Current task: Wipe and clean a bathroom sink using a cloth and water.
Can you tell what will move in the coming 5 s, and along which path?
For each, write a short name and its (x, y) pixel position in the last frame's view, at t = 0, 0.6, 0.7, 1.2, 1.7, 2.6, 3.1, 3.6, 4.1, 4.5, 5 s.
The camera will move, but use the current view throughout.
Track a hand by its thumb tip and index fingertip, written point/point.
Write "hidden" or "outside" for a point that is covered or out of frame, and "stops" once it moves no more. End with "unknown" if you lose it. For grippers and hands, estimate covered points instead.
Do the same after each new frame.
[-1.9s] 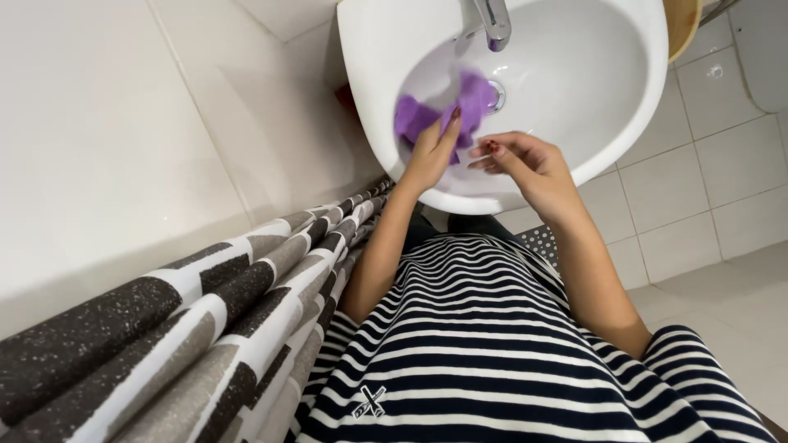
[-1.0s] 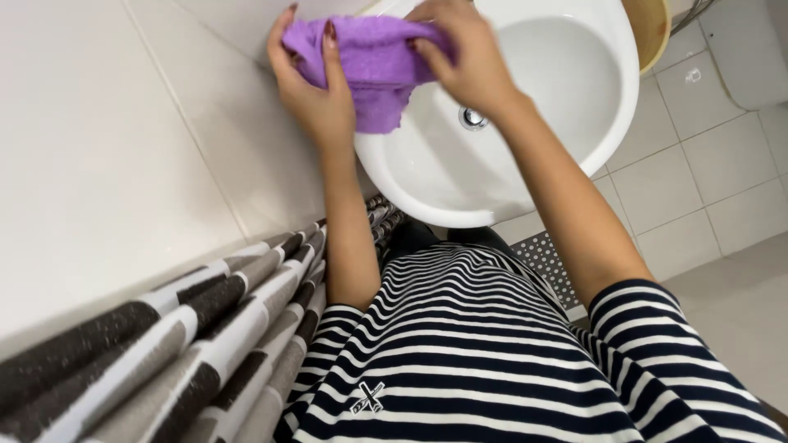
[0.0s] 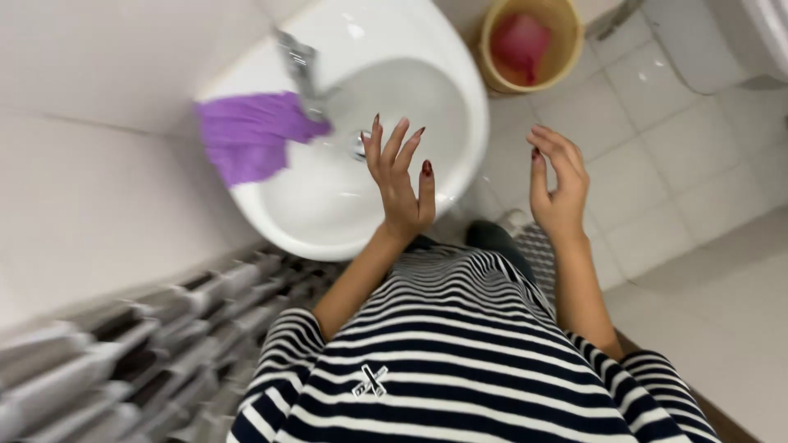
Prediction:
yellow plastic bucket: (529, 42) (529, 42) (529, 42) (529, 42) (529, 42) (497, 42) (519, 81) (527, 124) (531, 132) (533, 132) (530, 127)
pink water dipper: (522, 43) (522, 43) (522, 43) (522, 43) (522, 43) (495, 46) (526, 84) (540, 123) (532, 130) (531, 130) (526, 126)
left hand: (424, 164)/(412, 134) (592, 123)/(591, 95) (566, 114)/(560, 91) (534, 113)/(517, 121) (531, 93)/(519, 105) (509, 80)/(490, 90) (537, 111)/(520, 119) (548, 145)/(533, 153) (553, 157)/(537, 165) (558, 158)/(543, 165) (554, 165)/(537, 185)
right hand: (535, 159)/(525, 143) (653, 106)/(649, 92) (638, 94)/(635, 78) (662, 55)/(654, 53) outside/(591, 6) (530, 42)/(527, 47) (553, 67)/(553, 69) (556, 106)/(558, 109) (564, 122)/(565, 124) (567, 125)/(564, 123) (523, 131)/(516, 136)

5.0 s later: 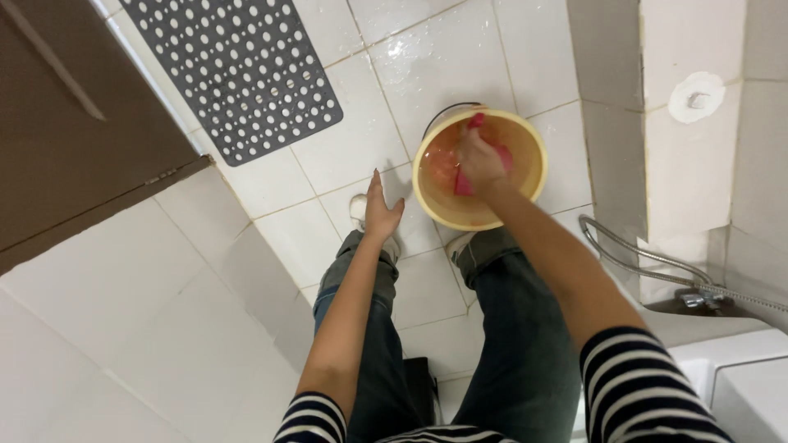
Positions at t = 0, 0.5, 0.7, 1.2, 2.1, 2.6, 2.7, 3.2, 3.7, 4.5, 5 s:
pink water dipper: (485, 161) (488, 162) (494, 182) (607, 389) outside outside outside outside outside outside outside
left hand: (404, 199)/(375, 168) (409, 219)/(401, 197) (399, 219)/(396, 197) (408, 275)/(420, 257) outside/(451, 435) outside outside outside outside (447, 422)/(457, 397) (421, 375)/(429, 350)
right hand: (474, 156)/(468, 142) (486, 197)/(499, 195) (499, 215)/(498, 229) (532, 340)/(509, 342) outside outside outside outside outside outside (443, 423)/(442, 420)

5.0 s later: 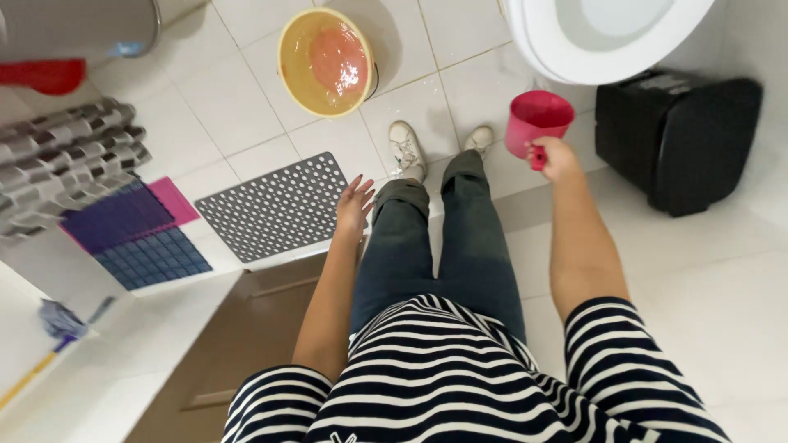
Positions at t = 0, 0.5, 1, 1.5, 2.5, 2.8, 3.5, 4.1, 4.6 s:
pink water dipper: (539, 122) (489, 91) (444, 11) (338, 23) (315, 71) (304, 82) (348, 136) (404, 102) (362, 96)
left hand: (362, 190)/(361, 177) (375, 193)/(377, 179) (340, 185)/(341, 170) (333, 195)/(331, 183) (389, 199)/(386, 195) (392, 198)/(390, 193) (429, 118)/(437, 112) (456, 101)/(472, 95) (457, 97)/(465, 96)
right hand: (535, 141)/(532, 142) (473, 105)/(473, 101) (428, 72)/(430, 57) (382, 76)/(361, 47) (344, 73)/(341, 65) (321, 66)/(333, 71) (342, 103)/(351, 99) (398, 80)/(407, 76) (354, 76)/(359, 73)

